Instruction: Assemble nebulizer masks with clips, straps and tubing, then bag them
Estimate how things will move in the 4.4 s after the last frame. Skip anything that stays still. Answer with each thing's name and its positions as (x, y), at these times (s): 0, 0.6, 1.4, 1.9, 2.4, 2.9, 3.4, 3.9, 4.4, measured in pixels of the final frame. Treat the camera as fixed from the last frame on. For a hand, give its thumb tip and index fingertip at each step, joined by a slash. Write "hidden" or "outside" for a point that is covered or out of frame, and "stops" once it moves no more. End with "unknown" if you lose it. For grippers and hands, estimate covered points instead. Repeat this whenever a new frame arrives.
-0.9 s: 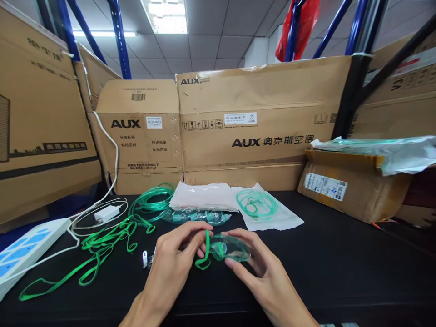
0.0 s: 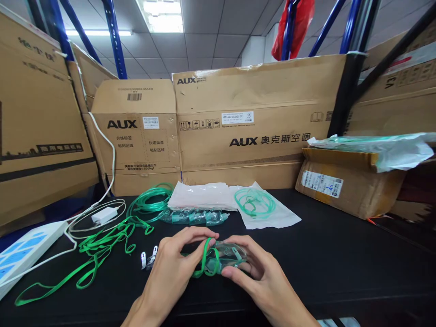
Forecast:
clear nebulizer mask with green strap: (225, 257) (231, 266) (229, 259) (229, 257) (227, 257) (226, 259) (221, 264) (226, 250) (236, 248)
left hand: (211, 239)/(216, 236) (213, 251)/(225, 254) (229, 266)/(230, 253) (222, 267)/(226, 259) (218, 264)/(222, 256) (219, 250)/(216, 260) (214, 246)/(217, 257) (216, 246)/(223, 240) (224, 249)/(229, 244)
right hand: (221, 267)/(221, 247) (234, 246)/(225, 240) (232, 253)/(228, 259) (237, 246)/(234, 256) (266, 228)/(259, 233) (247, 242)/(243, 241) (221, 255)/(225, 244) (226, 253)/(234, 238) (224, 258)/(225, 236)

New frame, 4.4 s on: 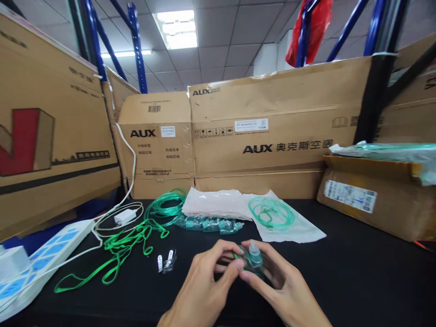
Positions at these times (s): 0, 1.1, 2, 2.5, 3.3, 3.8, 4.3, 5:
clear nebulizer mask with green strap: (253, 261) (268, 263) (265, 265) (266, 264) (271, 268) stops
coiled green tubing: (168, 205) (168, 205) (166, 202) (165, 189) (161, 145) (172, 149) (161, 165) (166, 169)
left hand: (240, 261)/(245, 256) (204, 275)/(207, 278) (158, 196)/(155, 193) (159, 171)/(154, 171) (147, 129)/(145, 135) (153, 137)/(153, 141) (149, 168)/(148, 171) (157, 153)/(154, 157)
right hand: (241, 270)/(240, 247) (258, 272)/(254, 249) (258, 274)/(251, 245) (258, 274)/(251, 244) (258, 264)/(254, 232) (166, 189)/(168, 190) (169, 162)/(168, 164) (172, 187)/(171, 189)

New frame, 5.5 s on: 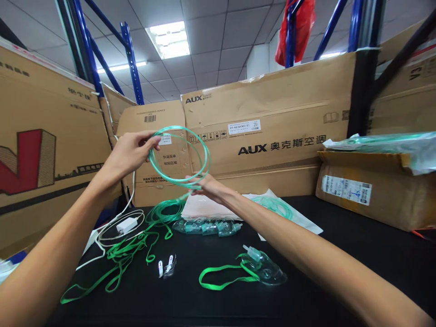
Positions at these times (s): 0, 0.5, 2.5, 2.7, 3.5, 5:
coiled green tubing: (178, 156) (212, 242) (233, 300) (230, 298) (229, 291) (229, 295)
left hand: (161, 139)/(162, 146) (189, 221)/(190, 215) (182, 283)/(209, 301) (199, 282)/(210, 297) (210, 267)/(220, 246) (210, 266)/(212, 267)
right hand: (185, 176)/(184, 176) (245, 242)/(243, 243) (290, 286)/(269, 297) (274, 290)/(249, 291) outside/(238, 299) (267, 326)/(248, 316)

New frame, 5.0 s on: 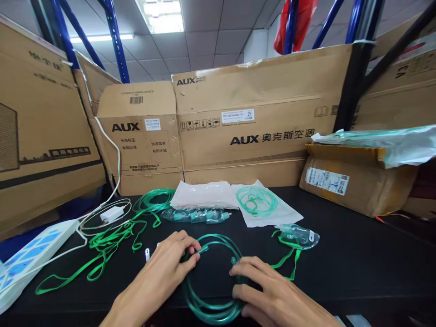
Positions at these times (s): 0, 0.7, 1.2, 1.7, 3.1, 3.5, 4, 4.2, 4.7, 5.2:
clear nebulizer mask with green strap: (298, 237) (298, 237) (298, 237) (298, 235) (264, 234) (270, 230) (258, 234) (249, 236) (245, 245) (244, 249)
left hand: (197, 252)/(199, 252) (201, 239)/(206, 238) (205, 243)/(210, 242) (203, 230)/(210, 223) (210, 239)/(217, 233) (211, 239)/(218, 233) (211, 240)/(218, 232) (212, 240)/(220, 233) (216, 244)/(225, 240) (218, 247)/(225, 247)
right hand: (248, 302)/(231, 294) (236, 325)/(218, 286) (239, 314)/(222, 287) (290, 228)/(291, 220) (252, 223)/(259, 226) (262, 220)/(271, 224) (247, 234)/(249, 225) (236, 239)/(237, 228) (233, 249)/(231, 238) (233, 256)/(229, 238)

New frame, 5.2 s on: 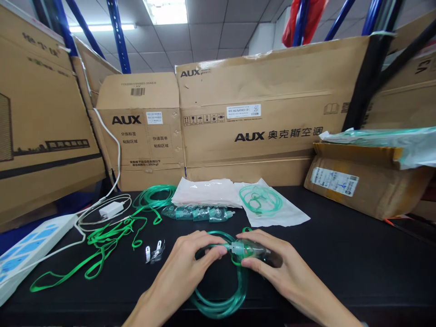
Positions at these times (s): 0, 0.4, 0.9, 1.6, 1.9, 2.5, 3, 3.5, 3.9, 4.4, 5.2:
coiled green tubing: (219, 274) (218, 275) (218, 274) (218, 274) (218, 275) (218, 282) stops
left hand: (224, 247)/(231, 248) (224, 246)/(232, 252) (228, 252)/(240, 250) (222, 249)/(229, 249) (220, 250)/(228, 256) (224, 249)/(229, 263) (223, 250)/(225, 271) (222, 252)/(229, 257) (218, 253)/(228, 253) (217, 253)/(227, 254) (217, 255)/(226, 259)
right hand: (240, 258)/(234, 239) (238, 262)/(236, 242) (238, 262)/(234, 247) (235, 255)/(237, 246) (236, 262)/(235, 250) (234, 264)/(237, 247) (235, 266)/(237, 246) (232, 264)/(234, 249) (234, 264)/(236, 249) (234, 264)/(236, 255) (234, 269)/(237, 256)

